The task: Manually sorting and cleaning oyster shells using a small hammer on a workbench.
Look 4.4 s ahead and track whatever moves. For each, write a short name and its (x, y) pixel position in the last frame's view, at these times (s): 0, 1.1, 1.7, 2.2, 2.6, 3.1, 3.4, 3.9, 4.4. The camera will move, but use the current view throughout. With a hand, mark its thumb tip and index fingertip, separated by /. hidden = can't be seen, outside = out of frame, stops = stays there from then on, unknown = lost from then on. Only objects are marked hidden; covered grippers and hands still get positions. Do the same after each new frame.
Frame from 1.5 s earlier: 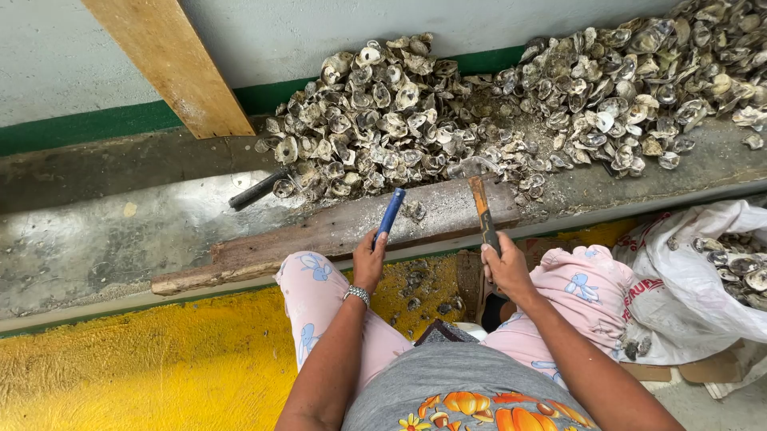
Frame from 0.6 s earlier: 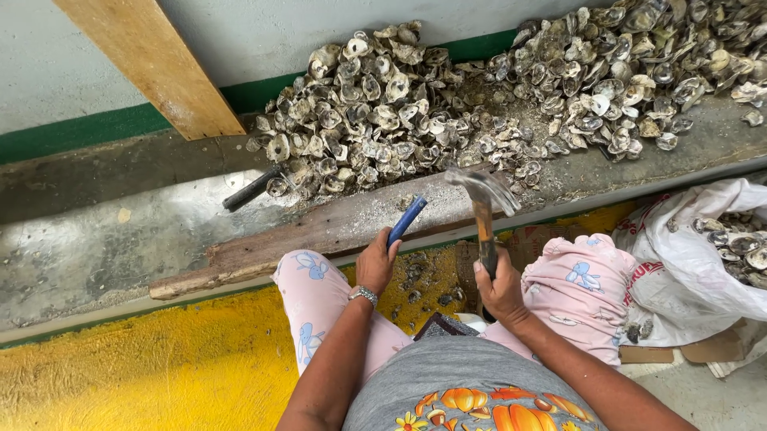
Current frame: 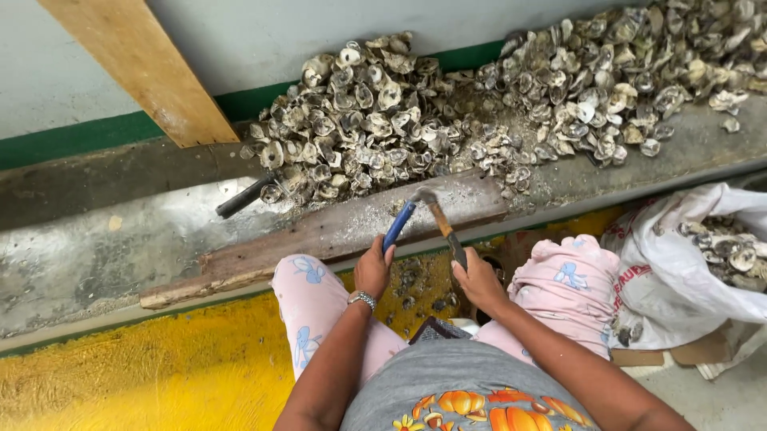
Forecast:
claw hammer with orange and black handle: (443, 227) (459, 203) stops
blue-handled punch tool: (398, 225) (410, 238) (400, 236) (402, 234) (384, 222) (340, 206) (327, 203) (332, 196) (334, 197)
small gray oyster shell: (397, 208) (440, 215) (447, 209) (481, 200) hidden hidden hidden hidden hidden
left hand: (392, 245)/(383, 237) (408, 258)/(402, 243) (397, 256)/(394, 244) (398, 253)/(393, 240) (384, 242)/(376, 230) (345, 236)/(330, 220) (339, 226)/(321, 217) (337, 218)/(322, 211) (338, 218)/(323, 210)
right hand: (454, 262)/(460, 258) (441, 219)/(440, 202) (448, 213)/(454, 199) (483, 207)/(489, 192) (684, 218)/(693, 218) (535, 180)/(531, 177) (512, 179)/(510, 172) (500, 171)/(503, 169) (496, 171)/(492, 165)

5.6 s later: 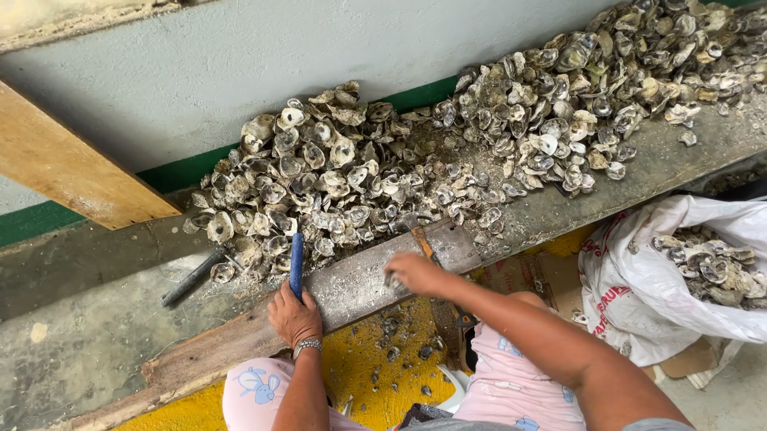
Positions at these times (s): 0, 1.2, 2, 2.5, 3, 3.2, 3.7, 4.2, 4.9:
dark oyster shell: hidden hidden (471, 201) (396, 268) stops
small white oyster shell: hidden hidden hidden hidden (454, 196) (415, 217) (370, 271) stops
right hand: (394, 276)/(385, 277) (389, 268)/(391, 270) (472, 196)/(461, 196) (437, 199)/(435, 198) (451, 200)/(454, 199) (418, 223)/(417, 224) (462, 209)/(434, 198) (481, 215)/(476, 199) (503, 212)/(503, 208)

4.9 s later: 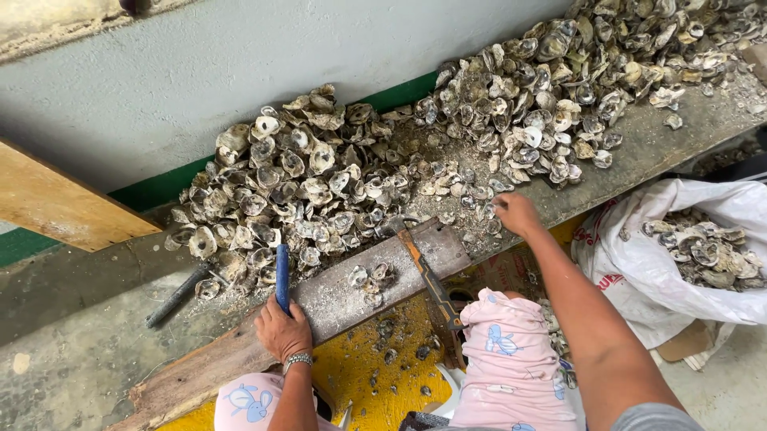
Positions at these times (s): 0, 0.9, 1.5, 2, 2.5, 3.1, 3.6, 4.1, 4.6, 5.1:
right hand: (493, 210)/(493, 205) (512, 263)/(508, 253) (481, 206)/(486, 190) (473, 250)/(447, 223) (489, 269)/(487, 240) (461, 200)/(467, 173) (446, 215)/(443, 187) (484, 195)/(475, 190) (479, 197)/(469, 193) (452, 201)/(452, 192)

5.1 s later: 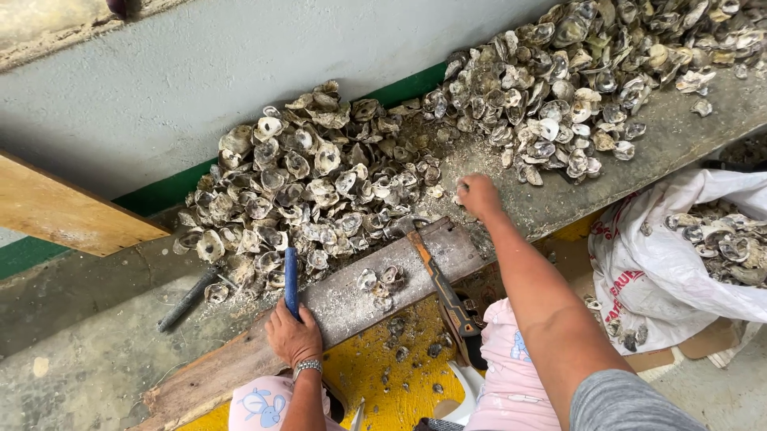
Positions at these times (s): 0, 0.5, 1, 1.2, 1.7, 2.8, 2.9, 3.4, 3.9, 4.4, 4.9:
gray and white oyster shell: hidden hidden hidden hidden hidden hidden hidden hidden (424, 188) (424, 197) (476, 196)
right hand: (459, 195)/(459, 186) (477, 183)/(467, 180) (469, 197)/(476, 174) (464, 211)/(468, 181) (461, 200)/(469, 178) (536, 275)/(532, 263) (512, 240)/(507, 229) (427, 189)/(420, 158) (422, 194)/(411, 175) (431, 179)/(419, 160) (478, 203)/(466, 191)

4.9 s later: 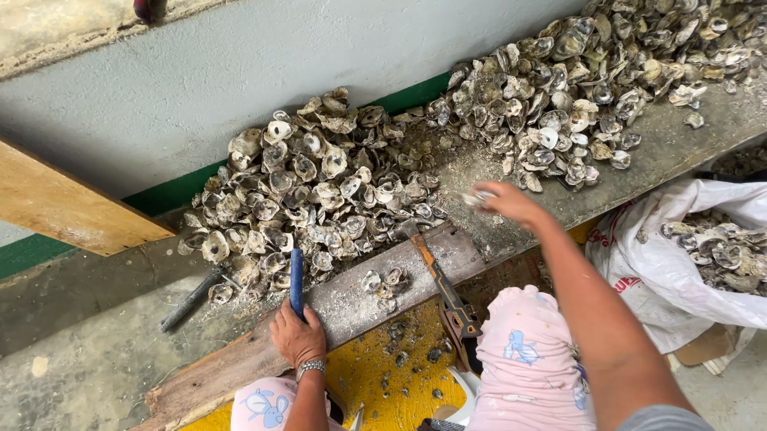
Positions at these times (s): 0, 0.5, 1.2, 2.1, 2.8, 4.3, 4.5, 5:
blue-handled punch tool: (296, 281) (296, 281) (296, 279) (296, 280) (292, 283) (326, 314) (339, 300) (347, 308)
left hand: (306, 307)/(286, 299) (305, 306)/(286, 299) (305, 304)/(287, 299) (305, 305)/(287, 298) (302, 306)/(282, 302) (336, 340)/(328, 333) (345, 327)/(344, 319) (351, 331)/(336, 318)
right hand: (479, 205)/(467, 194) (464, 217)/(458, 206) (501, 250)/(493, 238) (509, 274)/(497, 254) (434, 196)/(425, 171) (449, 308)/(459, 272) (446, 308)/(457, 273) (440, 303)/(449, 298)

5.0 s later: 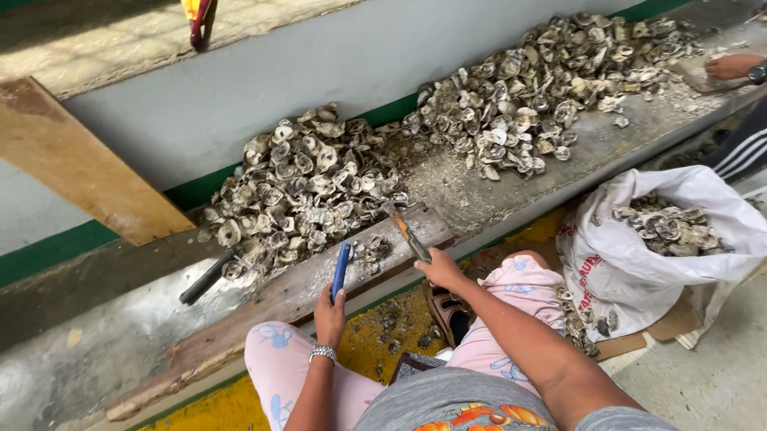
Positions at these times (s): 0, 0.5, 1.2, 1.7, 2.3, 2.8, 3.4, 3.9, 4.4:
claw hammer with orange and black handle: (409, 236) (398, 266) (395, 262) (374, 261) (393, 248) (432, 220) (434, 210) (432, 212) (413, 221)
blue-handled punch tool: (339, 272) (336, 272) (340, 270) (342, 272) (343, 270) (341, 271) (352, 265) (352, 279) (369, 282)
left hand: (343, 289)/(331, 282) (339, 293)/(336, 288) (338, 291)/(340, 284) (343, 291)/(337, 287) (344, 292)/(341, 290) (343, 291)/(347, 301) (353, 287)/(357, 293) (351, 302)/(353, 300) (362, 302)/(358, 300)
right hand: (416, 264)/(425, 263) (424, 303)/(423, 284) (418, 297)/(418, 276) (410, 289)/(409, 267) (417, 279)/(422, 266) (428, 256)/(448, 242) (430, 238)/(442, 233) (430, 237)/(436, 221) (390, 252)/(390, 249)

